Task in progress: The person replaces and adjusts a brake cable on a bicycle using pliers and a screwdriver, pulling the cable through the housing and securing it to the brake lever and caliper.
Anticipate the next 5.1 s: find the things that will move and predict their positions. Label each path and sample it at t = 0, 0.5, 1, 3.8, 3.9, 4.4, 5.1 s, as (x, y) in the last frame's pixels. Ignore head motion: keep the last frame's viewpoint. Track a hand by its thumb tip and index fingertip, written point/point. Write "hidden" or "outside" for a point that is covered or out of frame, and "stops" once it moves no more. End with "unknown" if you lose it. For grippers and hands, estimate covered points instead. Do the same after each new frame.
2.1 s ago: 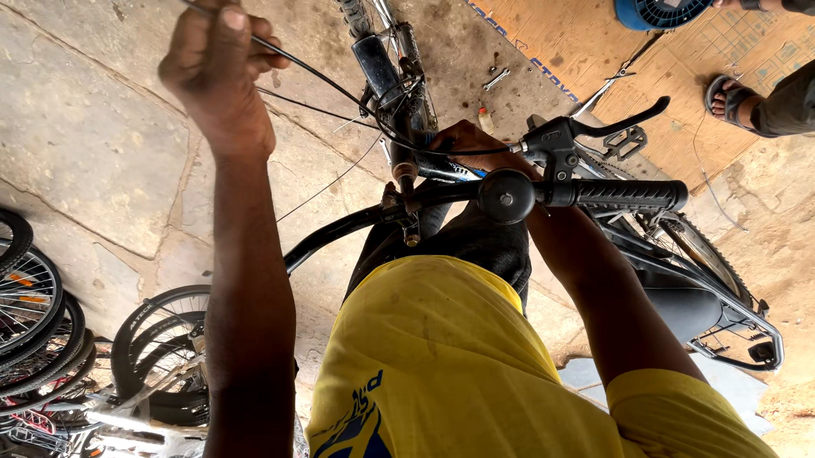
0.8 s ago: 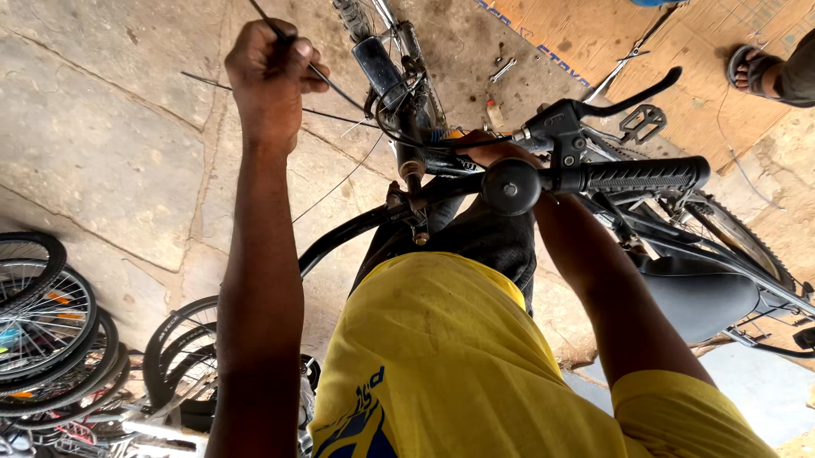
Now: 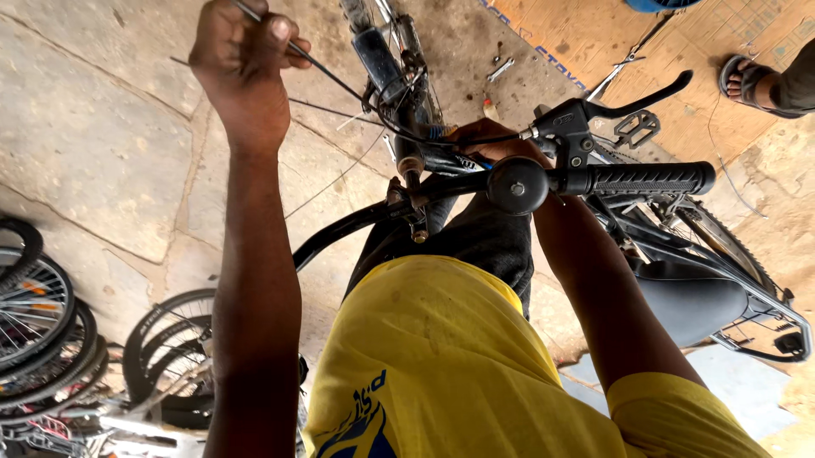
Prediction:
black and blue bicycle: (548, 186) (545, 188) (510, 173) (485, 191) (489, 182) (527, 193) (534, 202)
black brake cable housing: (341, 84) (343, 75) (367, 108) (418, 117) (395, 64) (443, 98) (449, 123)
left hand: (274, 10)/(268, 9) outside outside/(269, 3) unknown
right hand: (461, 155)/(448, 147) (452, 153)/(445, 149) (468, 162)/(453, 159) (410, 134)/(411, 132) (413, 129)/(418, 130) (477, 147)/(478, 154) (454, 150)/(450, 147)

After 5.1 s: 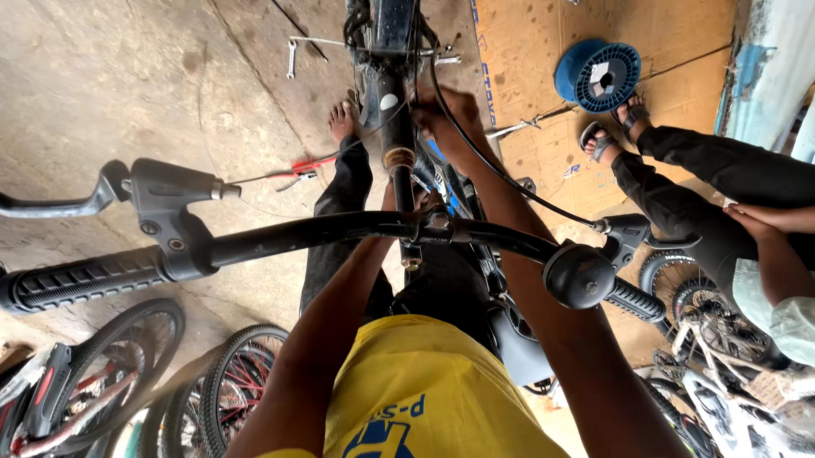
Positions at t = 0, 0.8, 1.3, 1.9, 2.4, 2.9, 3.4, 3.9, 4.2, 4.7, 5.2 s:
black and blue bicycle: (458, 210) (455, 215) (454, 219) (464, 226) (448, 217) (449, 221) stops
black brake cable housing: (418, 83) (418, 157) (400, 131) (369, 85) (361, 67) (352, 48) (343, 27) (417, 217) (422, 217) (376, 211) (377, 200)
left hand: (427, 190)/(418, 184) (412, 208)/(413, 191) (246, 349)/(264, 324) (416, 108)/(426, 92) (393, 87)/(395, 101) (400, 132)/(397, 117) (380, 149)/(406, 142) (406, 200)/(423, 187) (408, 207)/(419, 192) (420, 210)/(424, 194) (419, 204)/(424, 190)
right hand: (419, 116)/(414, 110) (446, 200)/(447, 195) (402, 218)/(398, 217) (430, 208)/(425, 193) (418, 199)/(417, 191) (436, 220)/(441, 209) (437, 236)/(444, 226) (425, 228)/(428, 221) (433, 227)/(436, 221) (399, 198)/(396, 196) (409, 188)/(412, 183)

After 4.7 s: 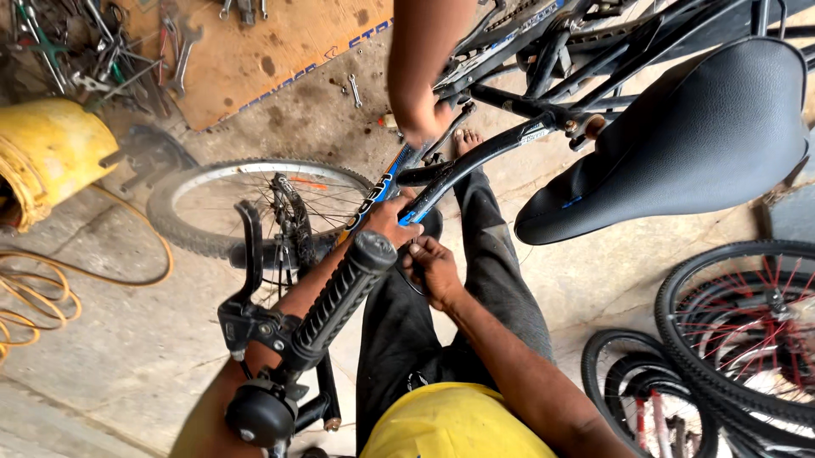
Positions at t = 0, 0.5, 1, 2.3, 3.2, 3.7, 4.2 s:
black and blue bicycle: (471, 159) (464, 162) (467, 158) (459, 164) (455, 160) (456, 165) (455, 171)
black brake cable housing: (410, 280) (399, 279) (398, 274) hidden (422, 224) (418, 209) (415, 205)
left hand: (420, 230)/(414, 210) (418, 223)/(412, 206) (418, 226)/(412, 208) (420, 225)/(415, 199) (423, 225)/(416, 185) (424, 226)/(408, 190) (406, 249)/(398, 240)
right hand: (410, 244)/(409, 246) (396, 238)/(392, 234) (398, 236)/(395, 236) (402, 227)/(404, 225) (434, 199)/(420, 186) (435, 196)/(420, 188) (432, 195)/(427, 192)

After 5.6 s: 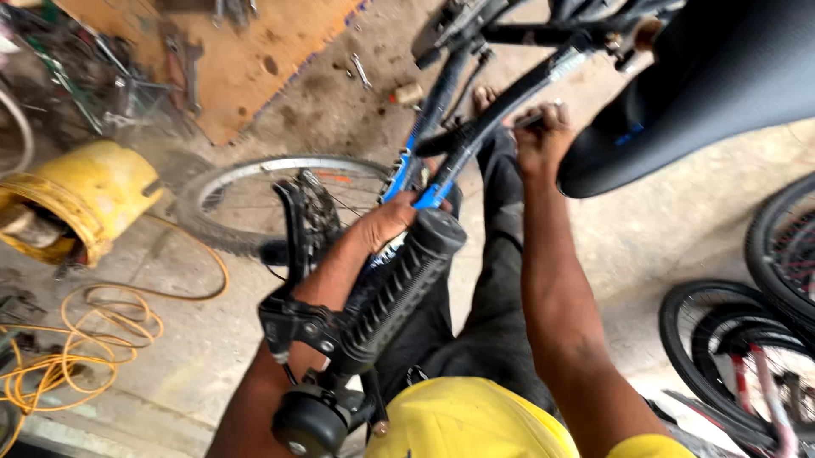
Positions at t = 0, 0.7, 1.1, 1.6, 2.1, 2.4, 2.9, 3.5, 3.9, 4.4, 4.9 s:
black and blue bicycle: (484, 125) (479, 135) (492, 134) (497, 134) (481, 135) (468, 149) stops
black brake cable housing: (503, 132) (536, 119) (539, 119) (534, 129) (535, 119) (531, 118) (405, 234) (401, 231) (391, 249) (357, 295) (362, 276)
left hand: (435, 217)/(446, 211) (437, 227)/(422, 199) (438, 231)/(425, 208) (440, 235)/(426, 211) (417, 216)/(411, 201) (308, 270)/(301, 267) (290, 384)/(298, 372) (280, 446)/(275, 426) outside/(273, 452) outside outside
right hand: (555, 111)/(551, 99) (614, 70)/(611, 66) (606, 79)/(606, 71) (599, 68)/(598, 65) (692, 27)/(686, 22) (688, 11)/(671, 5) (680, 109)/(663, 106) (649, 113)/(632, 109) (649, 77)/(639, 85) (569, 99)/(573, 92) (644, 80)/(637, 77)

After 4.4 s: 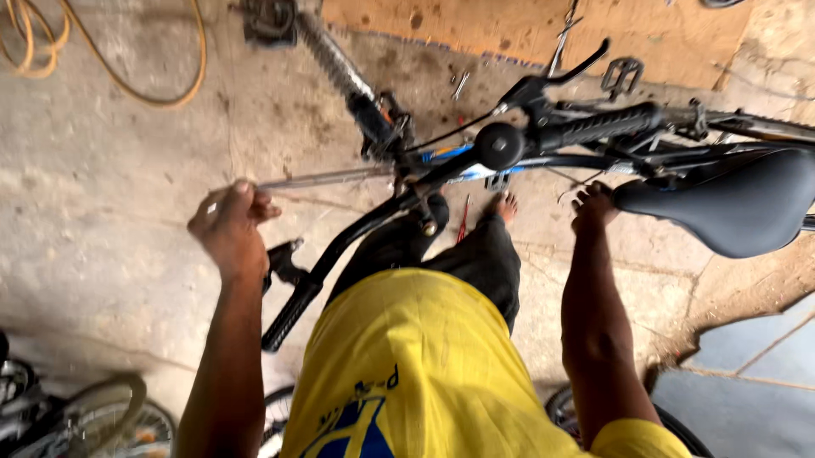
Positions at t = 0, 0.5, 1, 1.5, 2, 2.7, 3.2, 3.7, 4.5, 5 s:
black and blue bicycle: (522, 162) (522, 162) (522, 162) (522, 162) (522, 162) (535, 157) (536, 79) (582, 47) (549, 138) (540, 164)
black brake cable housing: (395, 172) (405, 165) (441, 162) (431, 162) (423, 180) (563, 155) stops
left hand: (246, 185)/(252, 184) (270, 223)/(277, 204) (302, 240)/(302, 214) (295, 235)/(292, 211) (286, 223)/(283, 204) (319, 283)/(292, 273) (336, 114)/(337, 127) (374, 20)/(356, 9) (402, 300)/(385, 305) (402, 351)/(378, 363)
right hand: (593, 189)/(597, 187) (637, 205)/(633, 203) (619, 221)/(620, 224) (642, 186)/(639, 193) (727, 247)/(722, 247) (729, 213)/(800, 226) (799, 92)/outside (647, 334)/(652, 337) (678, 174)/(689, 140) (644, 206)/(654, 171)

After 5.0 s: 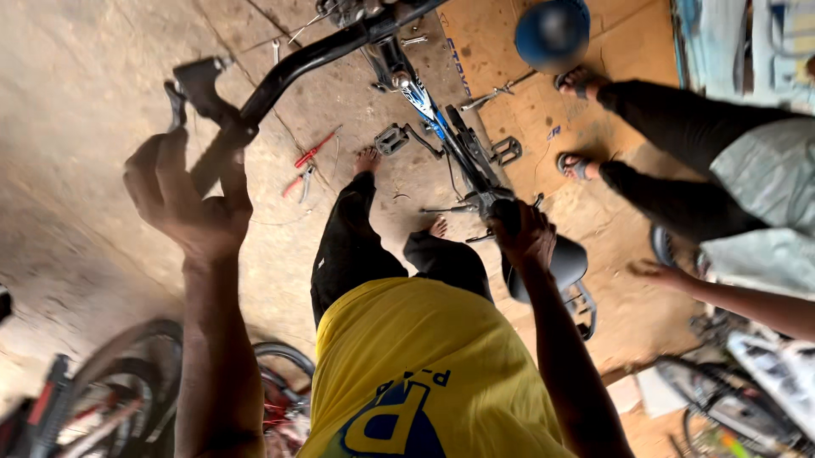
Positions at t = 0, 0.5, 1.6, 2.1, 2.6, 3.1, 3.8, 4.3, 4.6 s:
black and blue bicycle: (448, 137) (464, 147) (575, 111) (596, 107) (591, 111) (605, 112) (567, 128) (502, 145) (495, 145)
black brake cable housing: (427, 146) (427, 146) (465, 148) (452, 158) (452, 154) (453, 154) (464, 147) (466, 152) (475, 151)
left hand: (239, 148)/(193, 134) (445, 206)/(431, 190) (462, 189)/(466, 193) (440, 144)/(443, 141) (446, 141)/(450, 141) (444, 141)/(450, 144) (463, 138)/(469, 141) (485, 192)/(488, 183) (493, 190)/(500, 185)
right hand: (490, 221)/(514, 202) (494, 219)/(513, 200) (612, 140)/(623, 137) (620, 141)/(608, 143) (561, 144)/(550, 142) (577, 148)/(573, 144) (546, 159)/(554, 150) (510, 217)/(520, 205) (509, 221)/(517, 213)

